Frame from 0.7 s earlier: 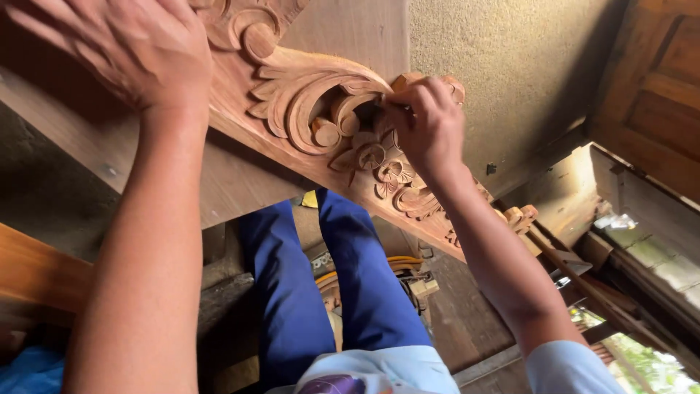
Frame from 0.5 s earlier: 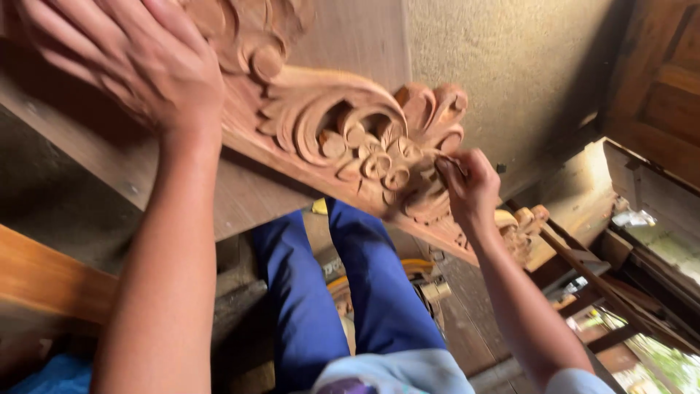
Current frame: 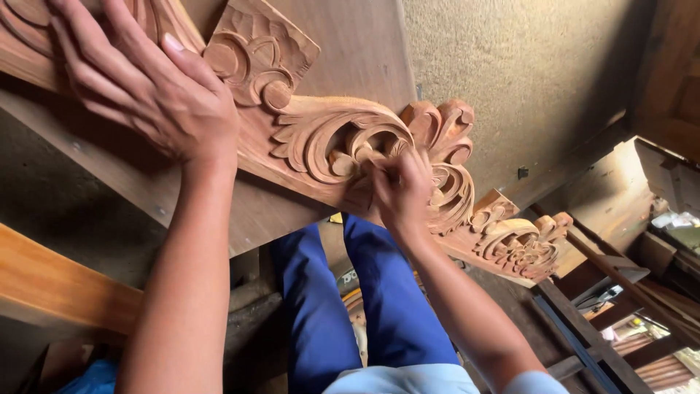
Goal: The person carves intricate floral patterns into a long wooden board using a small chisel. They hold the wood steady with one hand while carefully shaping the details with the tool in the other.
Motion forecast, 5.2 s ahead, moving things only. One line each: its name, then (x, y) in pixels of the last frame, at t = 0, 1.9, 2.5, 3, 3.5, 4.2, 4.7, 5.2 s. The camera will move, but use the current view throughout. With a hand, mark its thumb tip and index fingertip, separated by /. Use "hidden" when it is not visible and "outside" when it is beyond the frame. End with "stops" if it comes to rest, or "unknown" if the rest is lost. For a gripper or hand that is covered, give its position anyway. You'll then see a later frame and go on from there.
small folded piece of sandpaper: (375, 161) (343, 145) (380, 161) (415, 231) (389, 183) (429, 176) (420, 237) (411, 296)
right hand: (374, 158)/(383, 165) (338, 152)/(350, 160) (388, 161)/(403, 174) (424, 240)/(428, 235) (409, 209)/(418, 200) (464, 198)/(470, 195) (427, 233)/(424, 235) (454, 356)/(447, 354)

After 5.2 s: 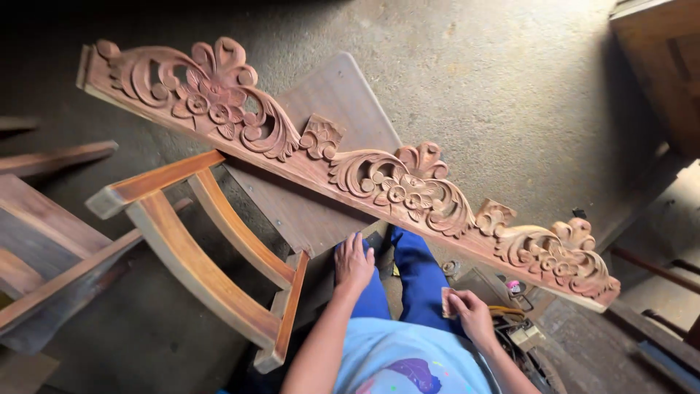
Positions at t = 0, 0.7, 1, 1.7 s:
small folded piece of sandpaper: (447, 302) (573, 290) (573, 290) hidden
left hand: (371, 250)/(360, 233) (388, 271)/(377, 254) (447, 236)/(435, 220) (593, 262)/(569, 252)
right hand: (452, 298)/(450, 300) outside outside outside

